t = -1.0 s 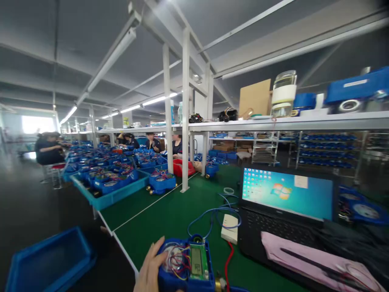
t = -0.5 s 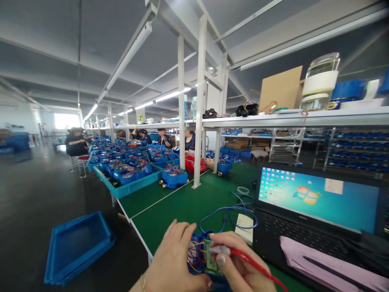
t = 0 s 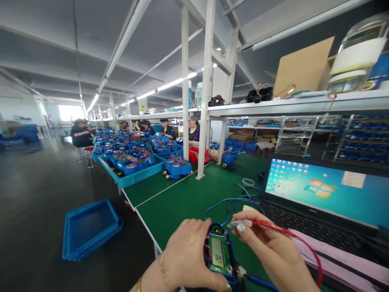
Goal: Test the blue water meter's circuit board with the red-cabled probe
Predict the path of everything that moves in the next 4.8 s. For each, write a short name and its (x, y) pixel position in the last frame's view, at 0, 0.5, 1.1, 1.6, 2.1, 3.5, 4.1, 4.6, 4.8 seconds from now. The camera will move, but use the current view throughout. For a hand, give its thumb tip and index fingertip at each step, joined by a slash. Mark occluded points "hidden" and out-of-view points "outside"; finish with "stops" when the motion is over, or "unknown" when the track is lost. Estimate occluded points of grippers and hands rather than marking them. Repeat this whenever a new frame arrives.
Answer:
red-cabled probe with grey tip: (248, 223) (249, 253) outside outside outside outside outside stops
left hand: outside/(213, 222) outside/(217, 228) outside/(218, 230) (237, 291)/(219, 231) outside/(218, 232) (228, 285)/(217, 229) (221, 276)/(217, 228) stops
right hand: (238, 225)/(235, 221) (227, 249)/(226, 247) (228, 266)/(222, 265) (225, 268)/(223, 269) (226, 267)/(223, 268) (227, 266)/(222, 266) (223, 260)/(220, 267) stops

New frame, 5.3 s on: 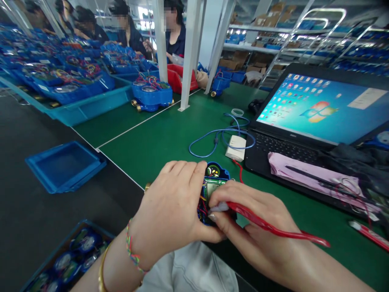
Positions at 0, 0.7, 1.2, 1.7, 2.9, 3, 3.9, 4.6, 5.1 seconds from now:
left hand: (218, 223)/(208, 169) (221, 221)/(209, 169) (218, 219)/(207, 168) (218, 219)/(207, 169) (215, 216)/(209, 169) (212, 213)/(209, 169) (217, 216)/(208, 169) (216, 218)/(207, 168) (214, 216)/(207, 166)

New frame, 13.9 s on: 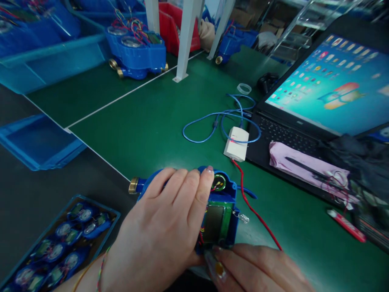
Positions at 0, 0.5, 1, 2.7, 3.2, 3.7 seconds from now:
blue water meter with exposed circuit board: (194, 209) (195, 207) (197, 203) (133, 227) (151, 185) (172, 218)
red-cabled probe with grey tip: hidden hidden (344, 243) hidden hidden (228, 167)
left hand: (204, 228)/(210, 178) (193, 217)/(209, 178) (213, 238)/(207, 160) outside/(171, 208) (168, 198)/(169, 196) (149, 203)/(144, 188)

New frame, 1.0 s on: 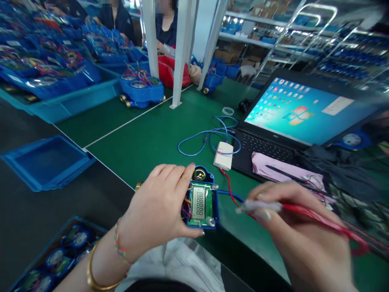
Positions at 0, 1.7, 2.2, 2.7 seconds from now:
blue water meter with exposed circuit board: (188, 200) (141, 216) (154, 188) (170, 212)
red-cabled probe with grey tip: (270, 208) hidden hidden (219, 176)
left hand: (203, 230)/(195, 166) (156, 268)/(169, 202) (167, 196)/(167, 196) (153, 200)/(150, 187)

